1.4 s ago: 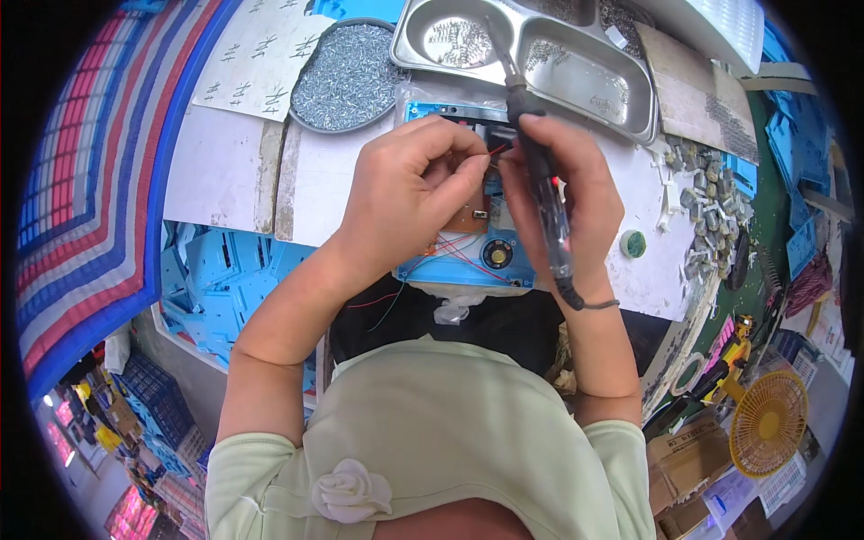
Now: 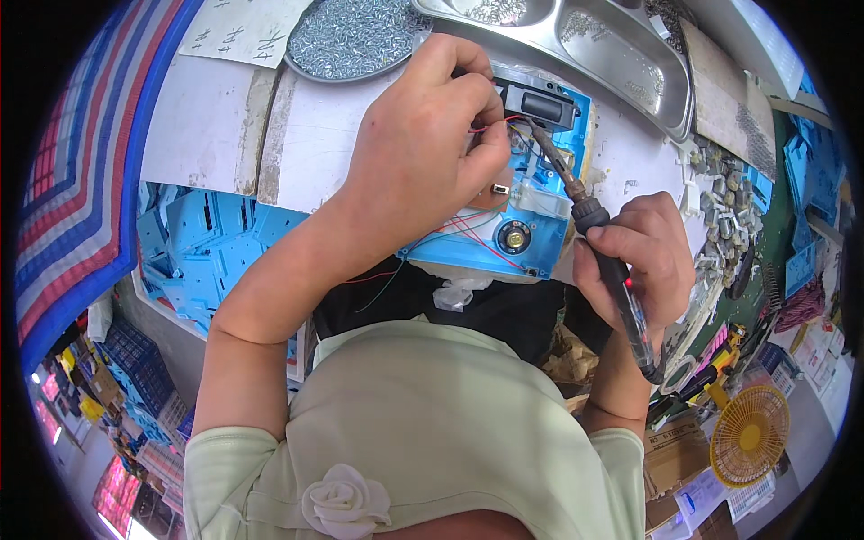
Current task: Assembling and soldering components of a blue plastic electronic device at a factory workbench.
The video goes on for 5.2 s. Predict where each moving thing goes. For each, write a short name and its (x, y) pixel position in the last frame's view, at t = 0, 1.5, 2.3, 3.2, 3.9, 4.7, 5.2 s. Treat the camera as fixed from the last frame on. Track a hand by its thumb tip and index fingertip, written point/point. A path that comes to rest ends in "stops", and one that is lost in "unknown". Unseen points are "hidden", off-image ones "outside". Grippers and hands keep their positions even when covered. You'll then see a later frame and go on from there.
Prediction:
black soldering iron: (597, 232) (604, 233) (652, 259) (667, 280) (610, 297) (621, 299) (629, 302)
thin white speaker wire: (475, 224) (475, 224) (475, 224) hidden (515, 218) (517, 218) hidden
left hand: (489, 127)/(482, 115) (492, 123)/(484, 115) (494, 150)/(492, 126) (502, 207)/(511, 198) (495, 211)/(510, 204) stops
right hand: (574, 231)/(599, 229) (586, 238)/(613, 229) (637, 266)/(667, 266) (648, 305)/(684, 277) (596, 306)/(613, 286) (609, 311)/(631, 290) (616, 317)/(640, 293)

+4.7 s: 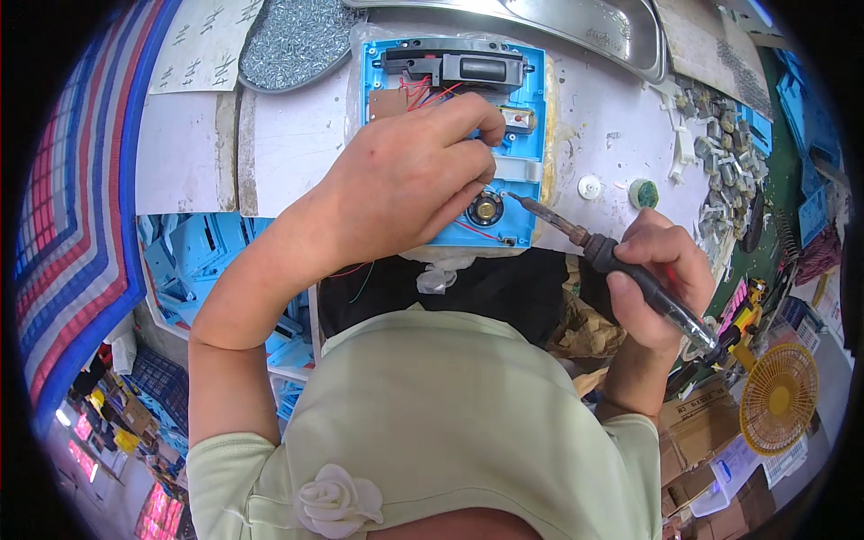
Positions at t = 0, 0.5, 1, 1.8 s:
black soldering iron: (614, 261) (624, 263) (604, 266) (595, 259)
right hand: (603, 276)/(623, 249) (611, 281)/(634, 251) (589, 277)/(611, 251) (576, 269)/(596, 243)

